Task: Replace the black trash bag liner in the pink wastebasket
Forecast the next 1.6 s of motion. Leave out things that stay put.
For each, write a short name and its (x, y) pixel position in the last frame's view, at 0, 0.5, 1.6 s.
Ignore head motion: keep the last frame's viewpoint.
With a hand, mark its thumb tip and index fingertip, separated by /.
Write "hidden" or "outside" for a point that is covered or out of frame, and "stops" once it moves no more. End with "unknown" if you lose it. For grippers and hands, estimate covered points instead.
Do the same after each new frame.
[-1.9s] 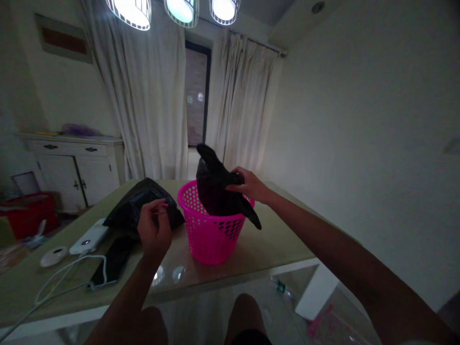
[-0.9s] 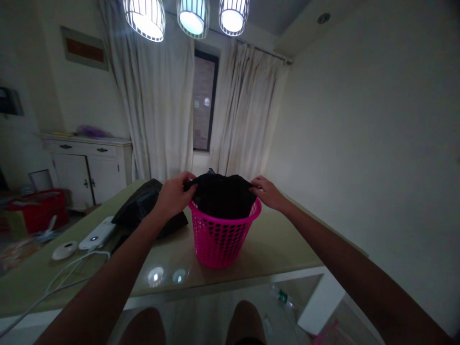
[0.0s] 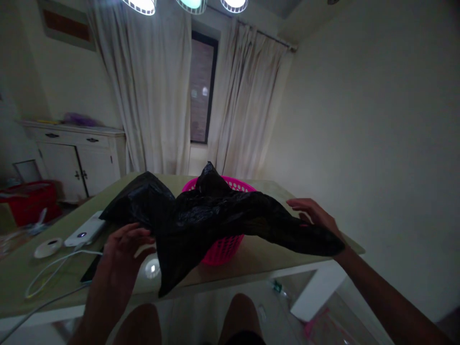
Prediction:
black trash bag liner: (219, 213) (215, 216) (214, 221)
left hand: (125, 238)/(139, 230) (153, 244)/(156, 237) (163, 209)/(163, 202)
right hand: (297, 215)/(290, 202) (281, 221)/(268, 210) (280, 212)/(282, 193)

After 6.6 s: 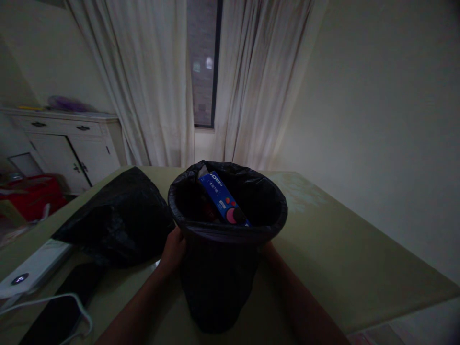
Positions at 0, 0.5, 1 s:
left hand: (193, 228)/(195, 232) (191, 227)/(193, 224) (210, 287)/(202, 280)

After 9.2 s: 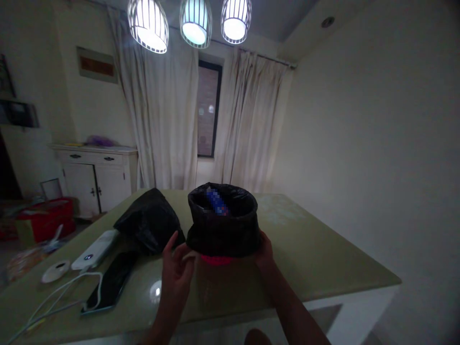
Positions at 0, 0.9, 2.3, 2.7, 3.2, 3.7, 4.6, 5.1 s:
black trash bag liner: (224, 224) (238, 220) (234, 207) (232, 199) (266, 215) (228, 213) (237, 211) (232, 214)
left hand: (194, 253)/(181, 234) (227, 226)/(226, 236) (196, 220)/(197, 202) (158, 184)/(168, 173) (218, 225)/(227, 199) (193, 182)/(199, 198) (221, 177)/(228, 181) (229, 181)/(229, 192)

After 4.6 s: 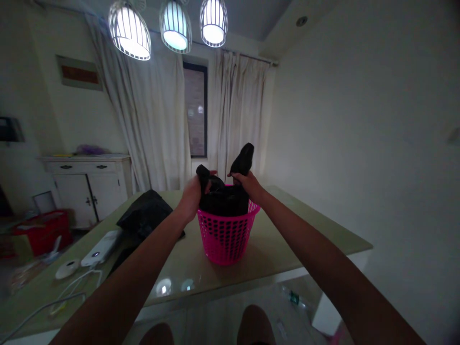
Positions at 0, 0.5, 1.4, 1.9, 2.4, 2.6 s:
black trash bag liner: (225, 196) (220, 199) (217, 199) (217, 200) (210, 196) (211, 197)
left hand: (207, 168)/(216, 172) (216, 171)/(218, 182) (213, 176)/(215, 182) (213, 176)/(218, 181) (189, 180)/(186, 191) (189, 184)/(187, 192)
right hand: (229, 174)/(228, 176) (209, 185)/(210, 189) (210, 197)/(213, 181) (212, 197)/(211, 187) (244, 203)/(245, 204) (242, 199)/(242, 200)

